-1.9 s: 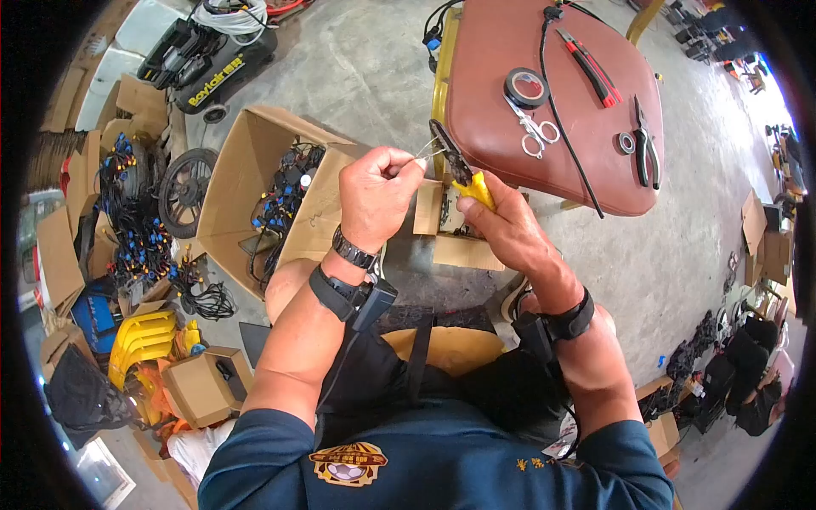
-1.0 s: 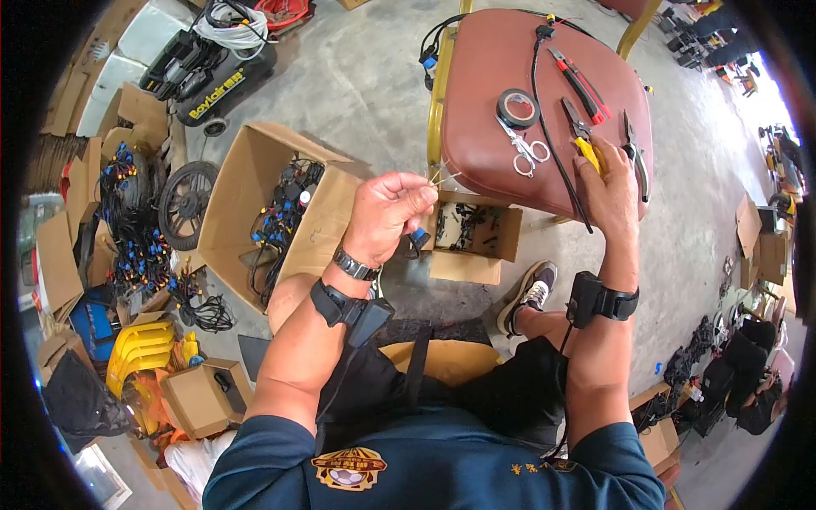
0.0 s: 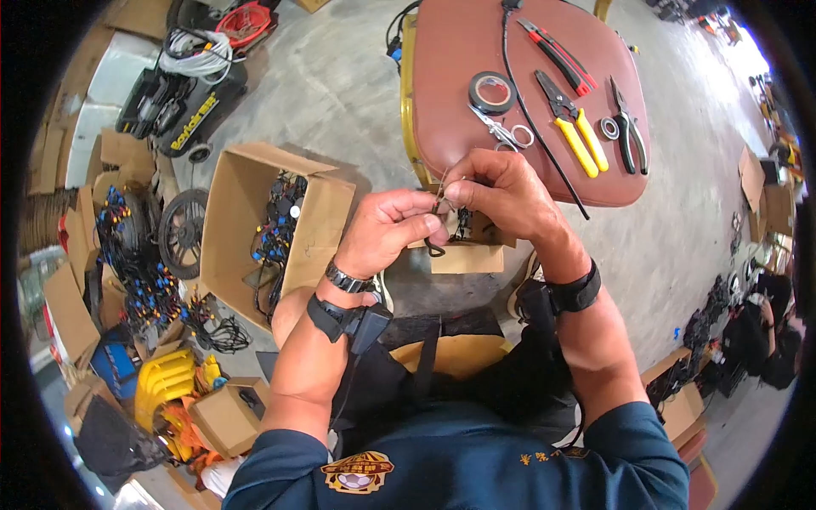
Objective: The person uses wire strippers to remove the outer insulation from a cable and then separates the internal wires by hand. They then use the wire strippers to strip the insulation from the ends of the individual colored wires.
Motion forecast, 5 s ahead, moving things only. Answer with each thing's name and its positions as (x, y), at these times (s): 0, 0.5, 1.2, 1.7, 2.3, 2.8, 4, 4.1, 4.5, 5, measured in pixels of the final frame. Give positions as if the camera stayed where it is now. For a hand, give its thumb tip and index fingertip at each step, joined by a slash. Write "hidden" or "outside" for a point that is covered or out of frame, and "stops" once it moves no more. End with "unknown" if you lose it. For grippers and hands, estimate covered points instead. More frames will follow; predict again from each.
short black cable with blue connector: (430, 236) (425, 224) (408, 242) (400, 260) (425, 258) (437, 230) (418, 254) (420, 257) (429, 260) (441, 236)
left hand: (436, 220)/(444, 211) (416, 199)/(412, 190) (386, 185)/(375, 181) (409, 203)/(399, 198) (441, 224)/(427, 222) (440, 236)/(435, 230) (440, 229)/(434, 222) (440, 229)/(437, 219) (441, 241)/(440, 233) (448, 250)/(434, 244)
right hand: (453, 191)/(451, 190) (444, 172)/(440, 170) (403, 229)/(411, 229) (420, 220)/(417, 214) (447, 191)/(441, 192) (462, 203)/(456, 204) (460, 201)/(457, 195) (461, 200)/(460, 197) (464, 208)/(463, 207) (463, 214)/(466, 215)

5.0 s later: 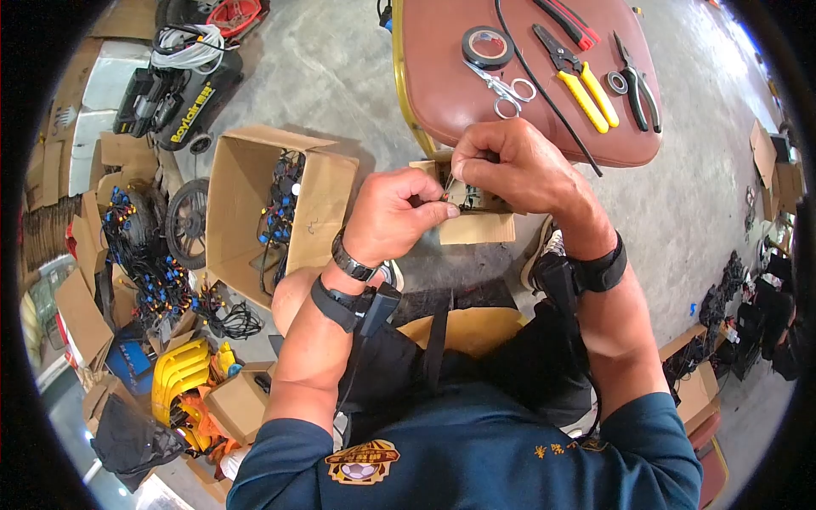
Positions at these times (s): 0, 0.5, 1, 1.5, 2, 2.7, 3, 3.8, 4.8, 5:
short black cable with blue connector: (440, 198) (423, 178) (420, 172) (412, 173) (414, 208) (435, 187) (433, 179) (425, 173) (411, 165) (417, 162)
left hand: (450, 213)/(434, 207) (441, 186)/(423, 189) (435, 178)/(418, 181) (427, 172)/(415, 178) (421, 170)/(410, 174) (447, 193)/(433, 198) (443, 188)/(430, 192) (428, 176)/(416, 179) (424, 169)/(412, 171) (429, 173)/(418, 172)
right hand: (461, 170)/(466, 172) (458, 158)/(454, 151) (453, 172)/(454, 170) (449, 177)/(457, 178) (444, 169)/(449, 178) (452, 152)/(447, 157) (447, 155)/(447, 158) (443, 181)/(442, 173) (443, 168)/(444, 182) (435, 165)/(427, 156)

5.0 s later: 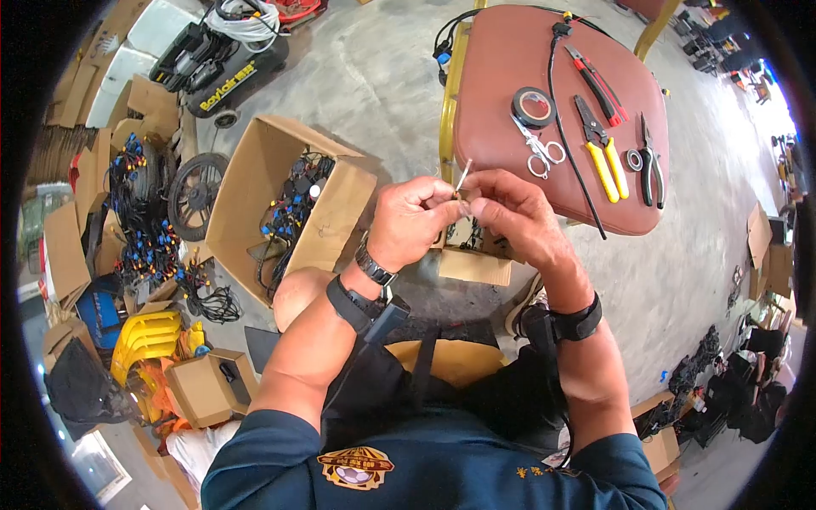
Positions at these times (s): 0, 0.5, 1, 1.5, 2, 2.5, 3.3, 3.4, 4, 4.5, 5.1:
short black cable with blue connector: (456, 195) (428, 207) (387, 193) (358, 197) (347, 234) (357, 176) (381, 182) (395, 189) (394, 166) (344, 168) (363, 175)
left hand: (463, 208)/(453, 204) (408, 159)/(408, 165) (362, 139)/(373, 146) (315, 134)/(335, 136) (338, 145)/(339, 148) (313, 150)/(335, 138) (364, 154)/(357, 146) (382, 157)/(375, 148) (386, 163)/(410, 166) (314, 151)/(343, 157) (345, 163)/(362, 168)
right hand: (475, 202)/(466, 192) (453, 236)/(466, 234) (440, 206)/(437, 184) (403, 235)/(402, 256) (355, 287)/(374, 291) (409, 209)/(413, 237) (399, 246)/(414, 265) (402, 246)/(419, 262) (435, 214)/(437, 235) (417, 233)/(418, 242) (426, 217)/(435, 226)

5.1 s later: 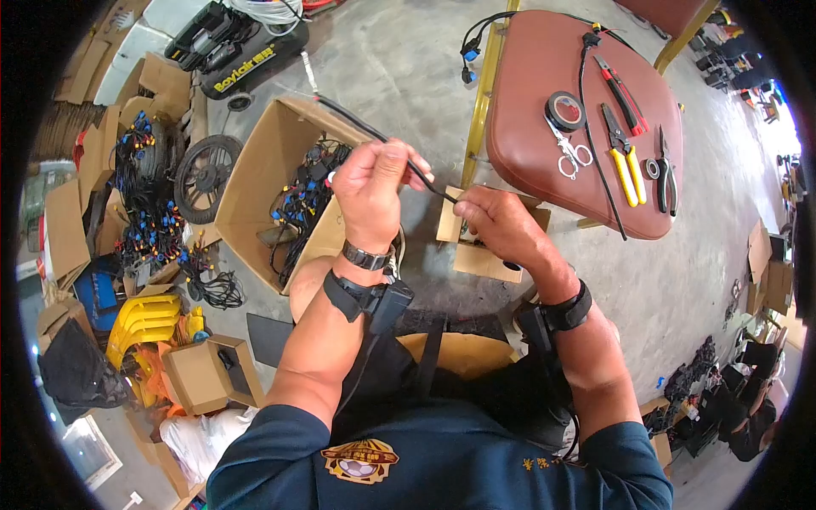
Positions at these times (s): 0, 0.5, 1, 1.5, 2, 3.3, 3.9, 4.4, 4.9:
short black cable with blue connector: (405, 159) (385, 147) (401, 141) (393, 137) (386, 140) (460, 178) (477, 194) (467, 238) (475, 241)
left hand: (395, 145)/(409, 152) (345, 118)/(362, 124) (409, 136)/(413, 134) (412, 141)/(416, 134) (425, 150)/(432, 140) (477, 181)/(463, 193) (490, 199)/(471, 208) (490, 212)/(477, 210) (494, 206)/(474, 214)
right hand: (461, 207)/(468, 217) (458, 214)/(465, 235) (479, 199)/(479, 222) (478, 209)/(478, 219) (479, 205)/(476, 205) (486, 195)/(483, 176) (495, 194)/(493, 179) (495, 193)/(496, 188) (494, 189)/(494, 186)

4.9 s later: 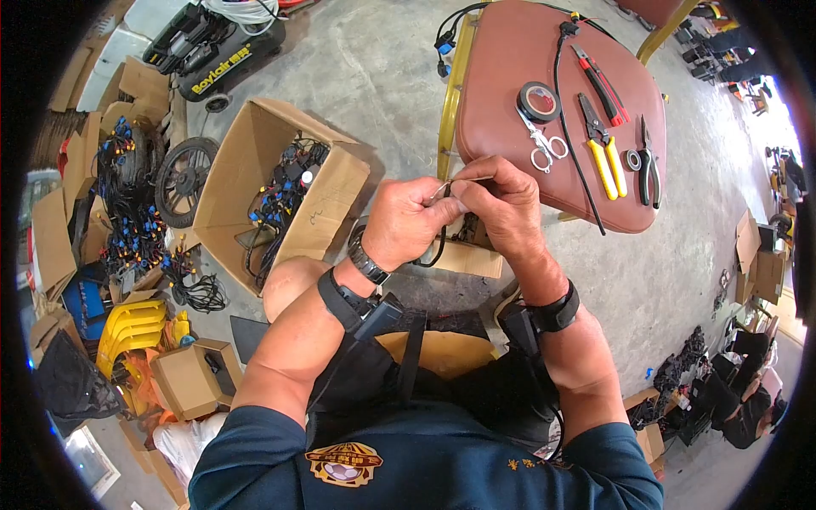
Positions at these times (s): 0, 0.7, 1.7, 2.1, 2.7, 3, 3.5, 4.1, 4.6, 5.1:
short black cable with blue connector: (442, 240) (442, 198) (451, 190) (436, 197) (429, 154) (436, 170) (446, 179) (449, 189) (457, 187) (449, 210)
left hand: (462, 204)/(441, 212) (461, 205)/(453, 201) (457, 196)/(460, 189) (435, 156)/(441, 156) (435, 152)/(439, 151) (451, 175)/(454, 165) (453, 185)/(457, 176) (459, 198)/(463, 190) (461, 190)/(465, 189) (459, 183)/(462, 188)
right hand: (459, 186)/(460, 183) (476, 180)/(470, 183) (500, 162)/(495, 163) (504, 148)/(496, 149) (482, 155)/(474, 157) (487, 161)/(476, 165) (478, 183)/(471, 190) (495, 163)/(490, 167) (493, 166)/(488, 168) (488, 167)/(484, 163)

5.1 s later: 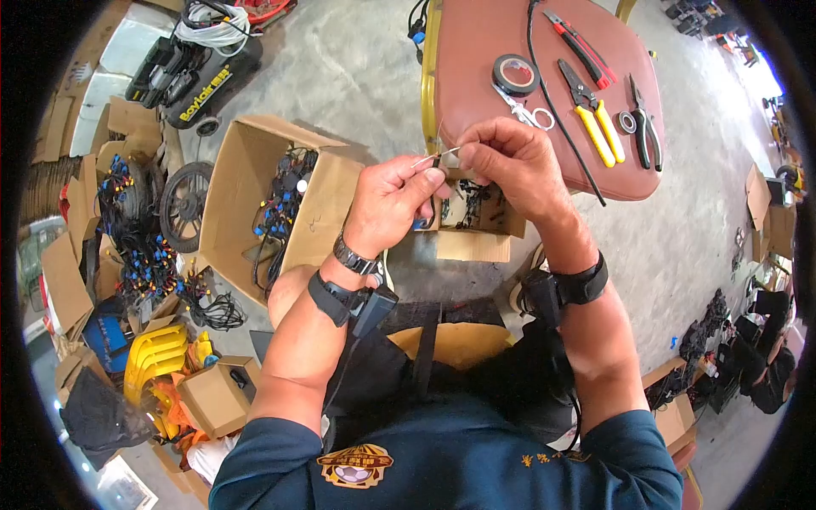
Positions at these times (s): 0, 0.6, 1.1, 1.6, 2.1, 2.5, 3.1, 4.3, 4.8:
short black cable with blue connector: (432, 201) (437, 203) (420, 181) (425, 182) (431, 187) (430, 220) (411, 221) (418, 181) (429, 185)
left hand: (439, 172)/(444, 176) (440, 179)/(447, 185) (439, 183)/(442, 173) (440, 187)/(442, 177) (440, 187)/(443, 187) (442, 189)/(449, 192) (434, 184)/(440, 192) (434, 183)/(431, 176) (441, 191)/(438, 183)
right hand: (465, 151)/(461, 147) (466, 156)/(463, 151) (470, 157)/(464, 151) (472, 160)/(468, 155) (477, 161)/(470, 156) (479, 166)/(476, 160) (479, 168)/(475, 160) (478, 157)/(469, 152) (474, 157)/(469, 156)

